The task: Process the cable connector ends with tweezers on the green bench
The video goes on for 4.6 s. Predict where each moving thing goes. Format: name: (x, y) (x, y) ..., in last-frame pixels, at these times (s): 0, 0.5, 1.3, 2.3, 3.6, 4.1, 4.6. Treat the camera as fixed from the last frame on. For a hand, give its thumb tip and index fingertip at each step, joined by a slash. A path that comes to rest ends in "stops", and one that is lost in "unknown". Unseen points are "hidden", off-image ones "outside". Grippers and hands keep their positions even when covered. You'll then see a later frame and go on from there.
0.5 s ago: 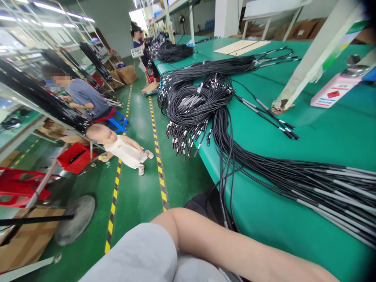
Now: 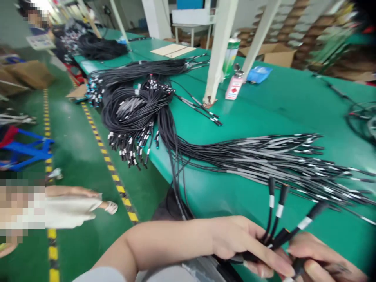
black branched cable harness with connectors: (277, 235) (279, 232) (266, 211) (267, 212) (265, 210) (265, 210) (271, 214)
small metal tweezers-like trimming tool: hidden hidden (319, 246) (302, 244) (307, 245) (298, 243) (296, 245)
left hand: outside/(283, 275) (299, 276)/(277, 261) (296, 235)/(293, 229) (294, 238)/(285, 220) (287, 230)/(290, 218) (286, 231)/(296, 217) (290, 236)/(301, 221)

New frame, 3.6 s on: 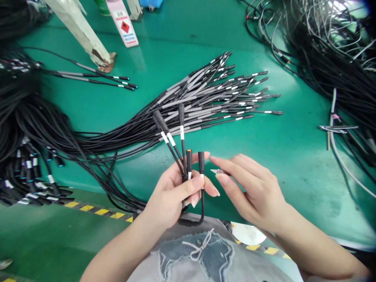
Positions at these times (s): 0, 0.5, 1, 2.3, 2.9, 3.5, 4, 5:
black branched cable harness with connectors: (187, 166) (185, 168) (188, 170) (191, 175) (196, 177) stops
small metal tweezers-like trimming tool: (223, 173) (216, 178) (216, 180) (240, 165) (239, 165) (225, 176) (225, 174) (241, 166)
left hand: (205, 174)/(209, 157) (203, 176)/(212, 154) (206, 179)/(213, 157) (209, 185)/(216, 161) (215, 187)/(218, 165) (216, 191)/(211, 164) (217, 191)/(210, 165) (217, 192)/(209, 167)
right hand: (220, 175)/(210, 161) (215, 183)/(204, 168) (214, 182)/(206, 168) (235, 167)/(221, 155) (234, 164)/(226, 164) (220, 179)/(217, 175) (221, 178)/(218, 174) (235, 165)/(224, 164)

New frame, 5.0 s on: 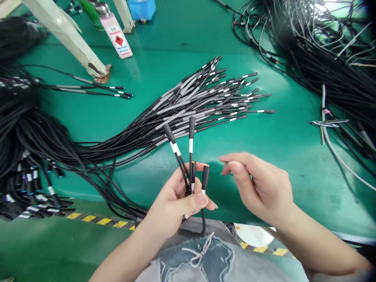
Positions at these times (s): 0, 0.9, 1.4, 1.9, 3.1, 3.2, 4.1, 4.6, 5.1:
black branched cable harness with connectors: (191, 177) (194, 178) (194, 178) (194, 177) (189, 175) (189, 175) (193, 178) (199, 177) (191, 181)
small metal tweezers-like trimming tool: (233, 167) (237, 173) (236, 173) (232, 181) (232, 178) (232, 179) (229, 174) (247, 160) (234, 169)
left hand: (211, 193)/(204, 169) (213, 194)/(207, 171) (213, 195)/(207, 171) (213, 193)/(207, 170) (212, 188)/(204, 190) (213, 188)/(204, 190) (221, 198)/(204, 193) (212, 186)/(214, 187) (212, 180)/(205, 181)
right hand: (227, 166)/(218, 166) (222, 167)/(220, 174) (221, 168)/(220, 174) (216, 174)/(217, 186) (218, 176)/(213, 179) (216, 178)/(214, 183) (212, 182)/(205, 165) (224, 161)/(222, 155) (219, 161)/(220, 173)

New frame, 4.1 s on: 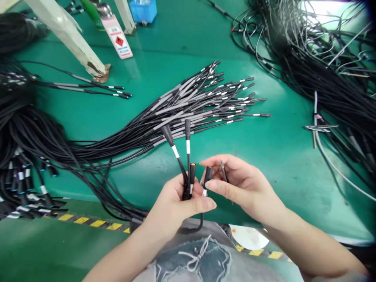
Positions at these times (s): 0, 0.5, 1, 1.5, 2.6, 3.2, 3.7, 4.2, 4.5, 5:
black branched cable harness with connectors: (190, 178) (195, 178) (188, 181) (185, 180) (185, 179) (185, 178) (187, 179) (192, 189) (185, 181) (183, 180)
small metal tweezers-like trimming tool: (225, 175) (243, 161) (229, 170) (231, 177) (232, 177) (230, 183) (226, 165) (223, 173) (225, 166) (235, 175)
left hand: (216, 198)/(200, 193) (208, 186)/(210, 187) (208, 180)/(201, 181) (207, 185)/(196, 186) (206, 188)/(196, 188) (206, 186)/(198, 188) (210, 184)/(203, 186) (215, 196)/(207, 197) (207, 191)/(202, 194) (202, 187)/(202, 192)
right hand: (208, 182)/(202, 166) (220, 162)/(218, 156) (215, 162)/(216, 174) (214, 173)/(211, 173) (213, 171)/(215, 177) (209, 178)/(215, 183) (213, 167)/(213, 174) (209, 175)/(210, 179) (223, 162)/(206, 164) (218, 169)/(220, 173)

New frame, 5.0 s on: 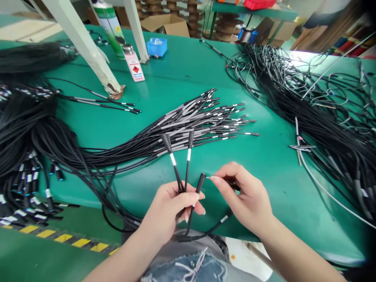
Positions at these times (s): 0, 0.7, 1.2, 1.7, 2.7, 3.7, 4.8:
black branched cable harness with connectors: (184, 186) (184, 188) (184, 186) (185, 186) (194, 187) (180, 183) (182, 185)
small metal tweezers-like trimming tool: (228, 182) (225, 185) (221, 189) (222, 181) (224, 180) (223, 181) (211, 187)
left hand: (200, 193)/(200, 197) (201, 195)/(200, 198) (200, 192)/(198, 197) (202, 192)/(197, 195) (198, 180)/(201, 191) (200, 184)/(197, 182) (198, 187)/(200, 180)
right hand: (214, 177)/(215, 180) (211, 182)/(213, 186) (206, 188)/(208, 192) (206, 189)/(207, 181) (209, 173)/(203, 176) (212, 180)/(207, 186) (207, 190)/(197, 175)

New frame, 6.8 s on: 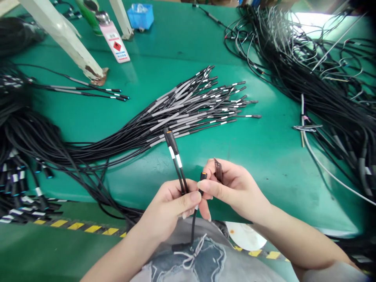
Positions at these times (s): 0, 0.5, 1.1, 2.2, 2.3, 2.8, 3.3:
black branched cable harness with connectors: (186, 188) (180, 190) (180, 190) (161, 184) (163, 186) (173, 185) (175, 187)
small metal tweezers-like trimming tool: (219, 172) (216, 170) (224, 178) (212, 160) (209, 165) (211, 173) (214, 177)
left hand: (204, 192)/(206, 199) (199, 191)/(204, 199) (200, 192)/(206, 201) (179, 176)/(187, 187) (182, 179)/(190, 191) (193, 184)/(196, 196) (192, 184)/(199, 199)
right hand: (198, 183)/(206, 183) (213, 169)/(204, 167) (208, 183)/(206, 182) (213, 164)/(201, 155) (211, 165)/(199, 157) (200, 179)/(191, 172) (200, 181)/(192, 177)

